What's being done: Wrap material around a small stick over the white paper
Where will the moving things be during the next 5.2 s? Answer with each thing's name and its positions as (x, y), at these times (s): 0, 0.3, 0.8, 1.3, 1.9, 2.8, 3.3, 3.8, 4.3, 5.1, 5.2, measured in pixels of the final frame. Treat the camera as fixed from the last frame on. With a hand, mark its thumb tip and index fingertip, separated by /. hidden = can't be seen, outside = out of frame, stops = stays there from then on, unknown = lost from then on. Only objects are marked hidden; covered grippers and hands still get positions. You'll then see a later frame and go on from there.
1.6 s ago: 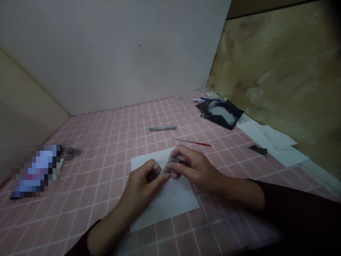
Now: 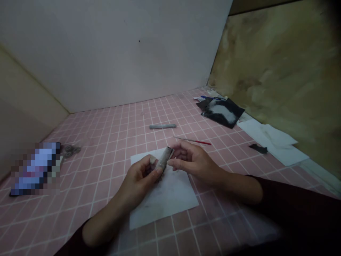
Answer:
grey rolled sandpaper: (164, 160) (166, 161) (167, 163) (167, 168) (166, 165) (170, 158) (168, 160) (163, 164) (167, 165) stops
small ring: hidden hidden hidden hidden hidden (157, 170) (150, 164) (149, 162) (154, 163) stops
left hand: (165, 169)/(158, 174) (165, 170)/(159, 174) (164, 172)/(158, 176) (168, 177)/(161, 181) (161, 170)/(162, 166) (157, 173)/(153, 172) (155, 168)/(150, 163) (152, 164)/(152, 159) (157, 167)/(156, 161) (157, 169)/(157, 163) (158, 170)/(158, 163)
right hand: (170, 164)/(170, 154) (170, 163)/(171, 160) (171, 170)/(167, 156) (171, 167)/(174, 167) (170, 165)/(176, 167) (175, 159)/(171, 158) (173, 161)/(169, 159) (178, 169)/(162, 161) (175, 169)/(162, 165) (174, 168)/(160, 163) (176, 170)/(159, 164)

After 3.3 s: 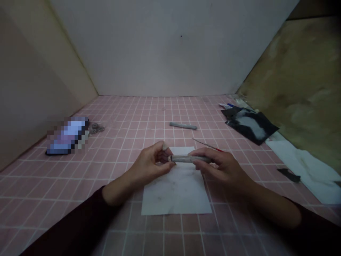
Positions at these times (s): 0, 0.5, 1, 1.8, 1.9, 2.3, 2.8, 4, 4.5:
grey rolled sandpaper: (189, 159) (184, 162) (189, 164) (189, 166) (189, 167) (187, 172) (185, 172) (190, 182) (188, 179)
small ring: (170, 159) (171, 156) (174, 159) (173, 160) (174, 161) (173, 165) (172, 165) (171, 171) (171, 169)
left hand: (175, 164)/(170, 158) (174, 160)/(173, 155) (177, 164)/(176, 157) (177, 165)/(177, 160) (178, 166)/(177, 160) (175, 170)/(177, 162) (175, 173)/(175, 165) (175, 180)/(176, 171) (175, 178)/(175, 168)
right hand: (195, 162)/(190, 159) (199, 171)/(184, 159) (198, 170)/(184, 163) (196, 169)/(182, 161) (198, 171)/(181, 162) (199, 184)/(180, 168) (197, 184)/(180, 171) (197, 193)/(180, 171) (197, 190)/(181, 178)

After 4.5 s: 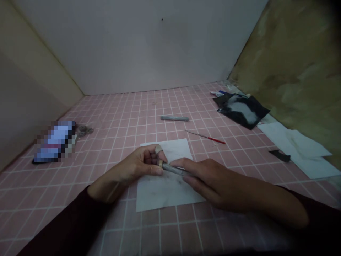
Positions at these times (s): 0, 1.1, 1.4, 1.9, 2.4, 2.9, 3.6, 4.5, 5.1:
grey rolled sandpaper: (178, 171) (177, 166) (180, 161) (178, 161) (176, 161) (177, 165) (178, 164) stops
small ring: (160, 164) (165, 159) (167, 159) (165, 159) (165, 159) (166, 161) (170, 162) (168, 161) (167, 159)
left hand: (164, 173)/(165, 162) (170, 163)/(168, 163) (169, 165)/(169, 159) (169, 164)/(169, 159) (169, 165)/(169, 160) (168, 163)/(169, 161) (171, 166)/(171, 164) (169, 164)/(169, 162) (169, 164)/(169, 159)
right hand: (188, 181)/(172, 171) (183, 172)/(172, 165) (185, 156)/(178, 174) (185, 157)/(175, 173) (183, 159)/(177, 173) (182, 159)/(177, 174) (183, 159)/(179, 176) (183, 161)/(178, 175) (184, 157)/(178, 175)

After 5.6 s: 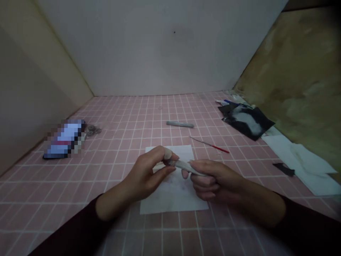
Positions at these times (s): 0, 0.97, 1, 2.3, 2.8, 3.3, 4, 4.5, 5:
grey rolled sandpaper: (184, 166) (183, 169) (183, 170) (182, 172) (184, 173) (182, 175) (189, 180) (185, 177) (180, 170)
small ring: (173, 163) (176, 167) (177, 167) (179, 172) (178, 171) (180, 173) (183, 178) (180, 175) (177, 169)
left hand: (175, 169)/(176, 163) (179, 171)/(178, 167) (179, 172)/(178, 167) (183, 178)/(182, 175) (179, 174)/(178, 172) (182, 173)/(179, 174) (185, 184)/(184, 178) (183, 181)/(180, 178) (181, 181)/(178, 173)
right hand: (190, 163)/(184, 180) (185, 171)/(187, 184) (186, 169)/(187, 183) (187, 175)/(188, 188) (187, 176)/(189, 184) (185, 180)/(188, 184) (188, 170)/(190, 192) (187, 172)/(190, 191) unknown

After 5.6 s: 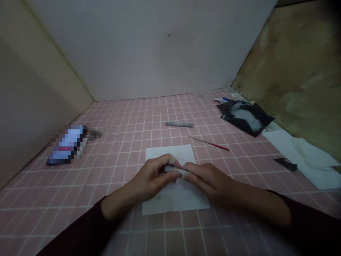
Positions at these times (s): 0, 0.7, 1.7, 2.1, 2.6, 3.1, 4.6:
grey rolled sandpaper: (179, 171) (180, 164) (180, 171) (179, 170) (180, 169) (180, 173) (184, 176)
small ring: (175, 169) (172, 162) (176, 169) (177, 170) (175, 168) (176, 173) hidden
left hand: (179, 174)/(180, 170) (174, 167)/(172, 159) (180, 173)/(178, 172) (180, 176)/(179, 172) (178, 172)/(176, 169) (178, 171)/(176, 171) (180, 182)/(178, 175)
right hand: (185, 176)/(182, 181) (188, 165)/(189, 177) (188, 174)/(189, 184) (188, 171)/(190, 185) (189, 171)/(191, 181) (187, 175)/(192, 183) (184, 169)/(187, 185)

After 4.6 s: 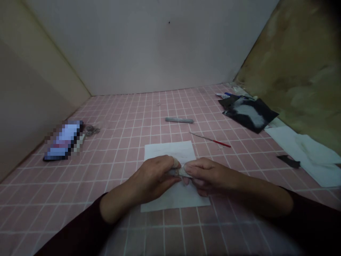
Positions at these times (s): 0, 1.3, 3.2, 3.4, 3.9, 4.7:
grey rolled sandpaper: (184, 173) (186, 178) (176, 173) (178, 175) (182, 171) (179, 163)
small ring: hidden hidden (173, 173) (174, 174) (172, 169) (167, 162)
left hand: (180, 179)/(178, 172) (180, 182)/(178, 179) (181, 186)/(175, 179) (180, 187)/(175, 180) (177, 181)/(174, 175) (173, 169)/(169, 165)
right hand: (184, 166)/(187, 183) (185, 170)/(190, 188) (181, 176)/(189, 187) (184, 173)/(191, 186) (185, 166)/(191, 183) (191, 165)/(195, 174)

